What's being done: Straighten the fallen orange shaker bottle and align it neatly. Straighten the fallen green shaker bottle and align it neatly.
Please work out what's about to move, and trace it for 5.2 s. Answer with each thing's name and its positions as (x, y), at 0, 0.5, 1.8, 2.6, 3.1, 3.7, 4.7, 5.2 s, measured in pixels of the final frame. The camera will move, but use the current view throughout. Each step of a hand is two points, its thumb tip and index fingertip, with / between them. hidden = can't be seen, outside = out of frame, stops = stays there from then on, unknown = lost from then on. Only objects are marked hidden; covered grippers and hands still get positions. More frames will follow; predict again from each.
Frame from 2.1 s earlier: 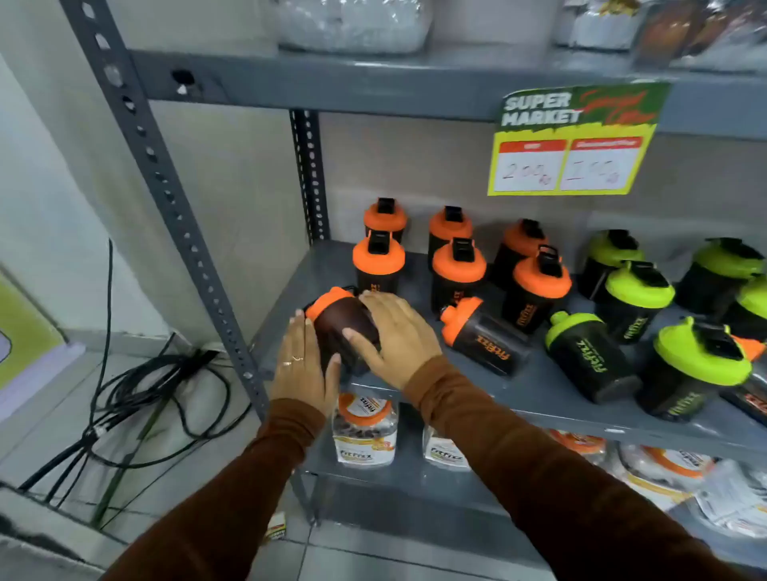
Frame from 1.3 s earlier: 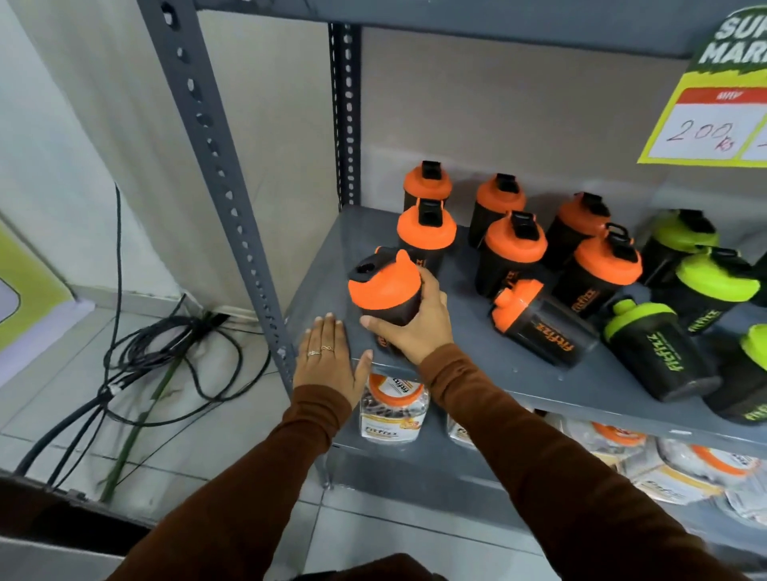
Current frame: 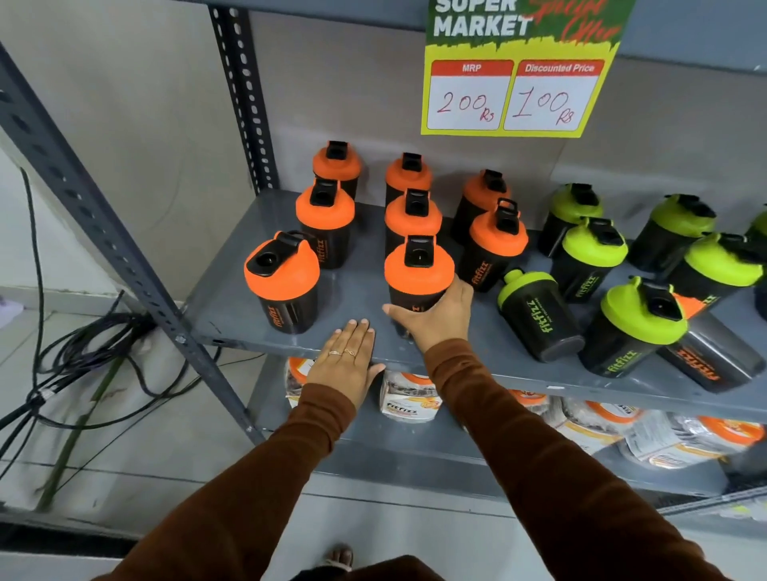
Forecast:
black shaker bottle with orange lid: (709, 347) (709, 347) (709, 347) (709, 347) (690, 327) outside (527, 308) (524, 310)
black shaker bottle with green lid: (539, 314) (539, 314) (647, 285) outside stops
left hand: (379, 363)/(362, 345) (383, 361)/(360, 348) (527, 383)/(483, 373) (577, 379)/(504, 368) (561, 387)/(509, 355) (551, 384)/(519, 347) (482, 385)/(465, 366) (588, 444)/(575, 413)
right hand: (384, 308)/(438, 271) (409, 332)/(452, 282) (620, 310)/(679, 232) outside (674, 343)/(711, 288) (730, 343)/outside (506, 342)/(543, 289) (658, 387)/(661, 405)

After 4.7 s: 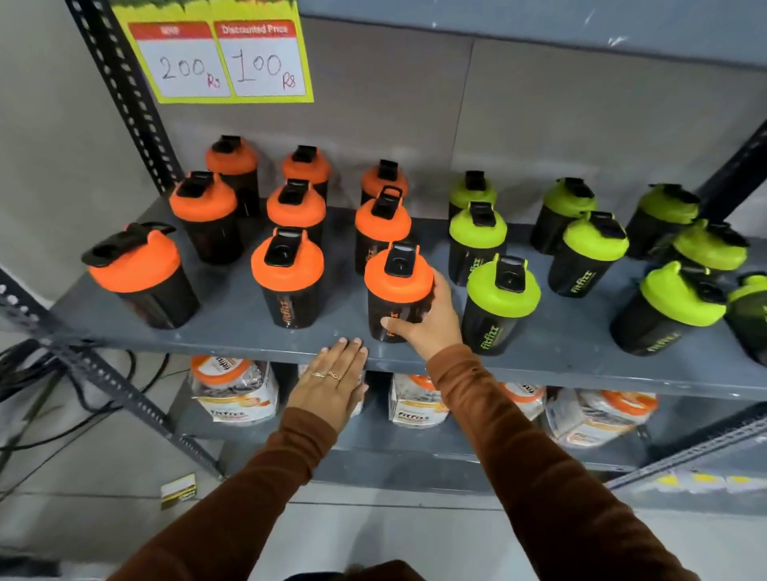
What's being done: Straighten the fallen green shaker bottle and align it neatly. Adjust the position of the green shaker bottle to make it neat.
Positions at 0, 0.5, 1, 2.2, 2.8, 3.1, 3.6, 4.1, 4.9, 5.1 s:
black shaker bottle with green lid: (666, 309) (666, 309) (666, 309) (666, 309) (667, 309) (652, 309) (649, 317) stops
black shaker bottle with green lid: (751, 314) (751, 314) (760, 307) (707, 313) (709, 315) (716, 318) (733, 325) (740, 327) (761, 329) (761, 329)
left hand: (358, 370)/(352, 353) (464, 422)/(458, 393) (625, 373)/(557, 364) (679, 386)/(574, 334) (685, 357)/(625, 316) (670, 351)/(612, 324) (661, 360)/(612, 334) (659, 360)/(610, 333) (656, 371)/(598, 318) (605, 360)/(574, 337)
right hand: (380, 325)/(420, 272) (511, 359)/(517, 377) outside (721, 343)/outside (703, 356)/outside (706, 354)/(735, 336) (714, 363)/(743, 346) (711, 370)/(739, 349) (709, 395)/(763, 363) (687, 396)/(700, 377)

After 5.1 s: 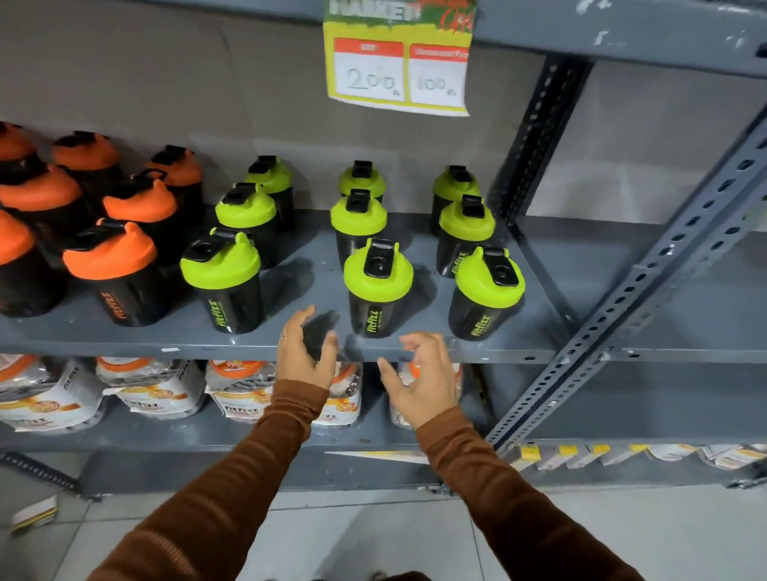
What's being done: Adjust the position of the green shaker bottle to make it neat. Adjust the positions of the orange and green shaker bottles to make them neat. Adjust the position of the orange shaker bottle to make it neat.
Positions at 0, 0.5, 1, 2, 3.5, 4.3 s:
black shaker bottle with orange lid: (120, 273) (122, 273) (135, 275) (137, 277) (122, 281) (123, 277)
black shaker bottle with green lid: (225, 281) (234, 278) (240, 278) (241, 283) (242, 283) (225, 280)
left hand: (333, 330)/(314, 310) (163, 314)/(90, 285) (155, 321)/(129, 284) (155, 329)/(134, 296) (136, 333)/(121, 302) (30, 309)/outside
right hand: (382, 357)/(400, 338) (191, 318)/(268, 277) (206, 316)/(259, 289) (207, 330)/(256, 303) (205, 330)/(254, 305) (84, 326)/(166, 276)

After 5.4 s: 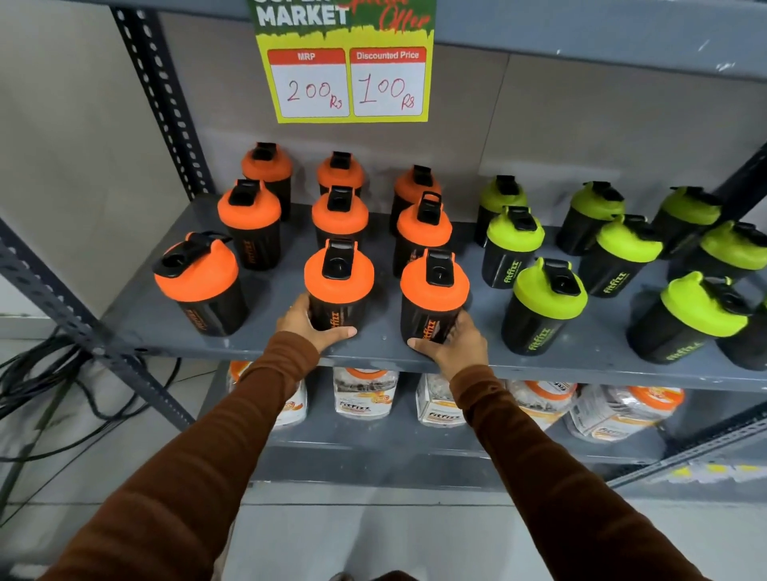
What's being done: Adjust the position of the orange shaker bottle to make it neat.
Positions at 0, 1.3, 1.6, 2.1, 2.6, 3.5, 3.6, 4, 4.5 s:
black shaker bottle with orange lid: (203, 286) (203, 286) (203, 286) (209, 285) (221, 285) stops
left hand: (356, 331)/(325, 301) (351, 349)/(311, 295) (238, 337)/(205, 325) (235, 329)/(209, 298) (252, 326)/(215, 297) (250, 336)/(224, 304) stops
right hand: (407, 341)/(437, 319) (385, 342)/(478, 300) (303, 343)/(376, 293) (321, 335)/(359, 303) (318, 337)/(357, 308) (320, 341)/(355, 309) stops

